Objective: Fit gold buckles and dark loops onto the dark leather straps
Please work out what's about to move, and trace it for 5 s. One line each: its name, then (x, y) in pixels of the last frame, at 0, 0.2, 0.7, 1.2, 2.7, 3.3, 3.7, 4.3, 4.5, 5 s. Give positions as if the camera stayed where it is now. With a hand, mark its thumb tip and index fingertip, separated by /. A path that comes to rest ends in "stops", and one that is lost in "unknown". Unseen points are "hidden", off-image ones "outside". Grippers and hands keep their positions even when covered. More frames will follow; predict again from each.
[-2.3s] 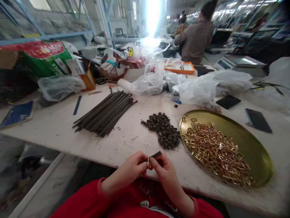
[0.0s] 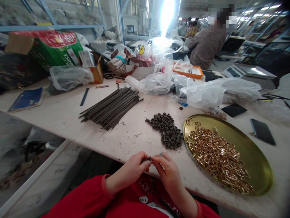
dark leather strap: (146, 160) (146, 160) (146, 158) (147, 158) (149, 146) (149, 151) (149, 154) (147, 154) (149, 155) (151, 165)
gold buckle: (151, 160) (151, 159) (150, 159) (151, 158) hidden (154, 153) (152, 155) (156, 153) (159, 156) hidden
small dark leather loop: hidden hidden hidden hidden (156, 144) (152, 152) (151, 157) (150, 154) (151, 155) (153, 164)
left hand: (151, 162)/(150, 166) (151, 162)/(150, 166) (146, 159)/(151, 158) (148, 160)/(151, 150) (152, 146)/(150, 153) (148, 153)/(154, 147) (150, 152)/(151, 140) (150, 154)/(148, 155) (152, 156)/(150, 157) (154, 165)/(150, 165)
right hand: (154, 161)/(150, 163) (154, 162)/(150, 161) (155, 164)/(149, 155) (156, 159)/(153, 151) (157, 144)/(156, 141) (156, 151)/(152, 153) (152, 152)/(146, 149) (153, 150)/(151, 148) (153, 151)/(155, 157) (153, 164)/(155, 167)

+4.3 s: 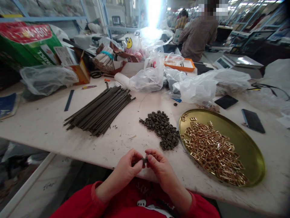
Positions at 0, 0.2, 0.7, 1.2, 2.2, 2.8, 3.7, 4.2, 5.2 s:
dark leather strap: (142, 162) (144, 163) (148, 176) (150, 185) (149, 179) (135, 152) (131, 151) stops
gold buckle: (153, 157) (155, 161) hidden hidden hidden hidden (159, 157) (159, 157) hidden
small dark leather loop: (145, 161) (147, 162) (149, 173) (152, 181) (153, 176) (151, 157) (153, 154) (153, 154) hidden
dark leather strap: hidden hidden hidden hidden hidden hidden (141, 147) (135, 160) (142, 160)
left hand: (146, 161)/(143, 162) (148, 163)/(146, 164) (150, 175)/(146, 173) (152, 187)/(149, 183) (148, 180)/(147, 185) (137, 150)/(134, 151) (127, 151)/(127, 155) (129, 168)/(130, 169) (139, 166)/(146, 162)
right hand: (148, 156)/(147, 153) (148, 158)/(151, 163) (149, 172)/(152, 174) (153, 177)/(149, 178) (156, 173)/(149, 168) (149, 158)/(149, 154) (169, 147)/(164, 144) (163, 145)/(163, 147) (158, 152)/(155, 148)

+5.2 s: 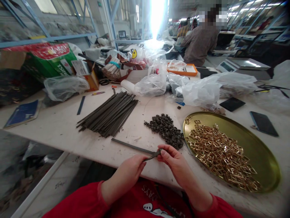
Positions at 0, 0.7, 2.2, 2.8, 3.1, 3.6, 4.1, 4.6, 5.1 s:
dark leather strap: (147, 159) (154, 165) (148, 150) (146, 154) (145, 150) (144, 161) (147, 162) (151, 159) (151, 160)
small dark leather loop: (159, 151) (158, 162) hidden hidden hidden hidden hidden hidden hidden
gold buckle: hidden hidden (157, 153) (153, 153) (158, 151) (157, 156) (151, 159) (148, 164) (148, 164)
left hand: (145, 164)/(151, 161) (154, 169)/(156, 174) (154, 153)/(152, 159) (153, 154)/(152, 160) (145, 152)/(144, 163) (143, 164)/(145, 170) (149, 165)/(150, 169) (151, 164)/(146, 168) (149, 163)/(145, 168)
right hand: (162, 151)/(159, 147) (157, 164)/(158, 160) (157, 154)/(156, 154) (153, 154)/(153, 156) (159, 150)/(156, 144) (158, 159)/(153, 151) (149, 163)/(150, 162) (151, 160)/(149, 161) (156, 161)/(151, 155)

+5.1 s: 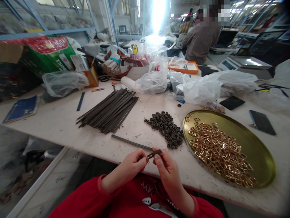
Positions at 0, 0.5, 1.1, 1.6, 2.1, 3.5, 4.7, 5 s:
dark leather strap: (150, 156) (145, 162) (146, 164) (145, 165) (148, 165) (144, 148) (148, 147) (148, 146)
left hand: (149, 158)/(145, 164) (148, 163)/(144, 168) (149, 165)/(151, 168) (149, 168)/(151, 164) (146, 165)/(148, 175) (150, 148)/(148, 154) stops
right hand: (156, 157)/(151, 151) (149, 171)/(151, 170) (153, 163)/(154, 165) (155, 166)/(148, 162) (157, 168)/(149, 163) (161, 137)/(161, 138) (152, 147)/(154, 146) (151, 146)/(152, 145)

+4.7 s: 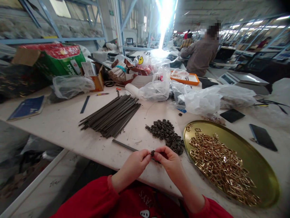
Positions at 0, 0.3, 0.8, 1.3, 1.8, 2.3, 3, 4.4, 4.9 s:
dark leather strap: (149, 154) (149, 153) (149, 157) (149, 159) (146, 163) (145, 163) (149, 171) (150, 179) (149, 169)
gold buckle: hidden hidden hidden hidden (152, 158) (156, 160) (159, 170) hidden hidden
small dark leather loop: (153, 153) (152, 152) (152, 156) (151, 159) (149, 161) (150, 162) (152, 169) (152, 179) (152, 169)
left hand: (152, 155)/(151, 163) (151, 154)/(150, 162) (151, 157)/(151, 164) (148, 159)/(153, 157) (148, 166)/(156, 152) (148, 166)/(149, 155) (147, 174)/(147, 176) (155, 182)/(152, 182) (150, 165)/(145, 172)
right hand: (154, 154)/(155, 154) (152, 154)/(153, 152) (153, 157)/(154, 157) (153, 161)/(152, 162) (151, 162)/(152, 154) (151, 163)/(152, 158) (151, 172)/(153, 168) (155, 176)/(154, 181) (155, 169)/(153, 168)

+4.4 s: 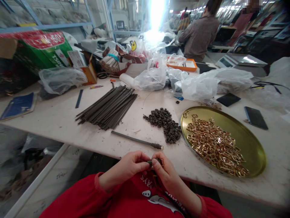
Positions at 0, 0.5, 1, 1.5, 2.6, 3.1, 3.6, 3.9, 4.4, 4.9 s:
dark leather strap: (149, 163) (148, 154) (132, 150) (134, 139) stops
small dark leather loop: (151, 163) (151, 154) hidden hidden (156, 148) (156, 148) (156, 148) (156, 148) hidden hidden
dark leather strap: hidden hidden hidden hidden (141, 152) (140, 144) (142, 145) (144, 148) (144, 145) (144, 149)
small dark leather loop: hidden hidden hidden hidden hidden hidden hidden (158, 135) (158, 138) (155, 143)
left hand: (153, 165)/(151, 165) (149, 151)/(144, 157) (130, 114)/(130, 115) (127, 111)/(126, 111) (139, 155)/(140, 156) (145, 144)/(140, 147) (144, 147)/(142, 149) (146, 148)/(150, 149) (145, 146)/(150, 142) (148, 152)/(152, 145)
right hand: (153, 160)/(153, 164) (154, 154)/(152, 154) (150, 150)/(147, 144) (152, 147)/(149, 141) (163, 134)/(163, 135) (159, 129)/(159, 130) (158, 132)/(156, 130) (158, 136)/(159, 136) (161, 137)/(159, 135) (155, 140)/(155, 141)

